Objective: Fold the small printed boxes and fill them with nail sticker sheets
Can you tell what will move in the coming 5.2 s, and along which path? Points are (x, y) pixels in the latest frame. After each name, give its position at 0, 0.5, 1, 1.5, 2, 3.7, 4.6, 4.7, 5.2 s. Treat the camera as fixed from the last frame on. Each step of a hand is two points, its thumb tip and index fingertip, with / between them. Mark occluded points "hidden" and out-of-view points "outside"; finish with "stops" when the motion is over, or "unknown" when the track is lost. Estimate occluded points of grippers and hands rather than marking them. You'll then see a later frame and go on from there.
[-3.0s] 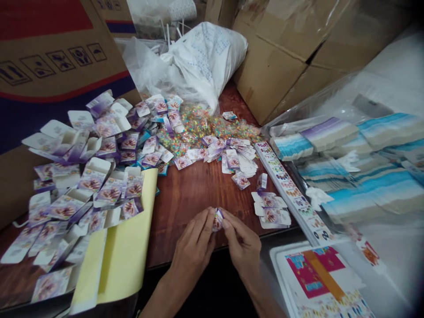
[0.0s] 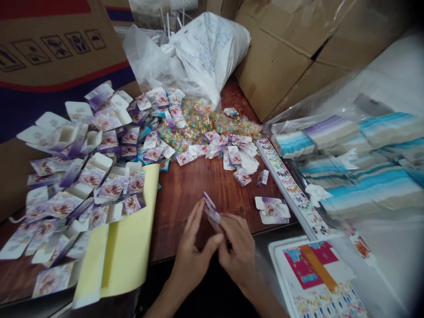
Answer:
small purple printed box: (212, 212) (198, 249) (208, 230) (214, 239) (208, 225) hidden hidden hidden hidden
small purple printed box: (273, 208) (273, 208) (273, 208) (273, 208) (273, 208) (271, 203) (215, 247) (213, 227) (208, 228)
left hand: (214, 231)/(203, 203) (199, 237)/(208, 239) (206, 223)/(205, 209) (212, 234)/(209, 216) (207, 231)/(206, 213) (152, 208)/(142, 189) (217, 236)/(226, 235) (213, 224)/(219, 216) (201, 220)/(203, 210)
right hand: (221, 231)/(213, 219) (209, 236)/(202, 220) (215, 231)/(217, 210) (219, 222)/(219, 232) (216, 222)/(212, 214) (282, 199)/(281, 194) (221, 234)/(220, 228) (220, 227)/(222, 207) (211, 221)/(211, 225)

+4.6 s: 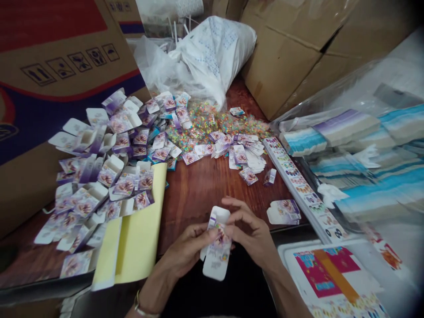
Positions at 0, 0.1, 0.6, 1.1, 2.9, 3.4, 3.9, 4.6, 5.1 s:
small purple printed box: (217, 241) (216, 222) (210, 223) (214, 211) hidden hidden hidden hidden hidden
small purple printed box: (285, 210) (285, 210) (285, 210) (285, 210) (285, 210) (284, 212) (279, 211) (285, 211) (217, 219)
left hand: (219, 231)/(230, 232) (216, 219)/(223, 213) (205, 216)/(207, 207) (211, 222)/(210, 201) unknown
right hand: (224, 230)/(223, 224) (224, 224)/(226, 204) (215, 217)/(215, 221) (221, 214)/(219, 210) (287, 223)/(279, 212) (291, 218)/(279, 198) (287, 219)/(278, 202) (292, 222)/(288, 198) (218, 240)/(224, 212)

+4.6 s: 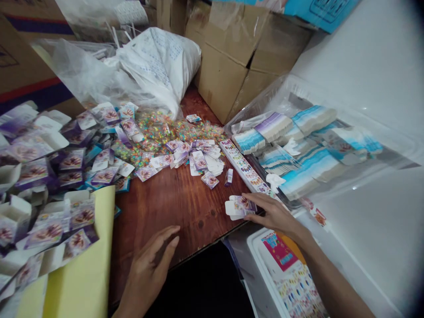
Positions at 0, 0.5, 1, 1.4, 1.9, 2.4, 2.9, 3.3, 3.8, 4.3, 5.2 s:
small purple printed box: (240, 207) (172, 237) (165, 260) (175, 236) (160, 253) (176, 270) (165, 244) (172, 238) (168, 237) (171, 238) outside
left hand: (174, 243)/(179, 230) (165, 250)/(181, 219) (149, 253)/(182, 240) (147, 232)/(186, 235) (145, 248)/(176, 235) (170, 267)/(190, 263) (155, 241)/(152, 224) (180, 257)/(165, 224) (168, 251)/(162, 228) (168, 249)/(164, 229) outside
right hand: (248, 215)/(242, 194) (175, 261)/(178, 228) (170, 256)/(161, 244) (190, 228)/(186, 219) (170, 287)/(159, 269) (177, 259)/(184, 262) (175, 246)/(170, 226) (186, 233)/(184, 220) (176, 235)/(169, 230) (178, 229)/(170, 227) (230, 205)/(228, 196)

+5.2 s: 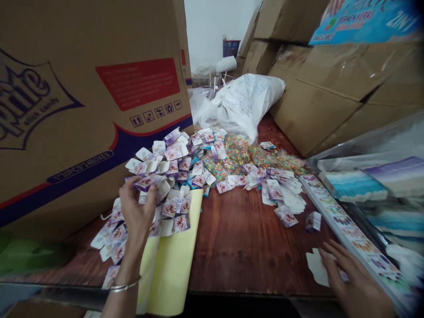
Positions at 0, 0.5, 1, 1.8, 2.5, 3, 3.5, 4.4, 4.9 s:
small purple printed box: (325, 266) (326, 265) (310, 269) (272, 259) (267, 252) (258, 256) (263, 277) (259, 274) (253, 271)
left hand: (156, 188)/(143, 179) (203, 223)/(202, 207) (283, 268)/(295, 266) (259, 260)/(259, 247) (254, 251)/(255, 242) (236, 239)/(257, 240) (249, 254)/(263, 260) (256, 257)/(256, 248) (252, 248)/(259, 256)
right hand: (325, 262)/(320, 249) (316, 271)/(318, 249) (292, 278)/(301, 245) (271, 263)/(275, 238) (276, 264)/(282, 268) (272, 288)/(266, 294) (288, 273)/(276, 268) (260, 272)/(258, 250) (253, 267)/(255, 250)

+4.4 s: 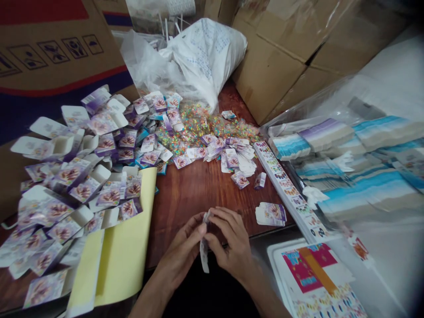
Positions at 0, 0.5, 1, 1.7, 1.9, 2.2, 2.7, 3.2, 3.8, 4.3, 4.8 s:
small purple printed box: (205, 240) (200, 240) (196, 229) (188, 175) (189, 168) (183, 170) (172, 164) (184, 166) (176, 166) (51, 150) hidden
left hand: (205, 224)/(209, 214) (203, 216)/(212, 220) (197, 207)/(207, 207) (184, 166)/(176, 162) (182, 162)/(180, 159) (172, 161)/(180, 165) (177, 176)/(166, 153) (183, 179)/(178, 157) (179, 180)/(172, 156) (68, 152)/(52, 155) unknown
right hand: (210, 235)/(208, 217) (205, 232)/(206, 217) (201, 212)/(206, 215) (192, 177)/(193, 159) (192, 175)/(194, 155) (185, 170)/(184, 166) (178, 169)/(173, 159) (190, 159)/(186, 159) (186, 173)/(174, 160) (252, 196)/(247, 185) (277, 223)/(274, 204)

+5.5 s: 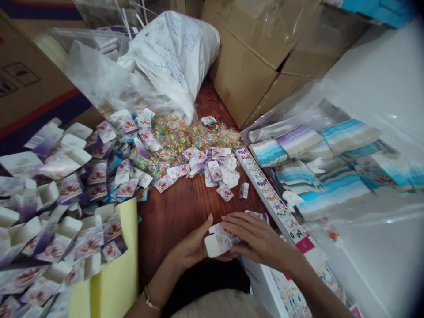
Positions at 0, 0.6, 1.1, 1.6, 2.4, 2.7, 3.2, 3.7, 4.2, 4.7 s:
small purple printed box: (223, 238) (196, 217) (183, 218) (171, 217) (168, 245) (163, 221) (166, 228) (158, 219) (162, 222) (144, 234)
left hand: (211, 214)/(230, 234) (187, 221)/(184, 204) (183, 217)/(181, 209) (184, 221)/(181, 215) (185, 227)/(195, 225) (170, 211)/(165, 199) (177, 221)/(174, 206) (179, 223)/(171, 205) (181, 225)/(174, 207) (174, 227)/(169, 208)
right hand: (235, 247)/(223, 224) (206, 205)/(193, 216) (204, 210)/(201, 202) (189, 211)/(186, 203) (189, 224)/(189, 219) (184, 224)/(185, 201) (188, 215)/(187, 211) (182, 212)/(178, 208) (186, 209)/(180, 207) (181, 223)/(168, 213)

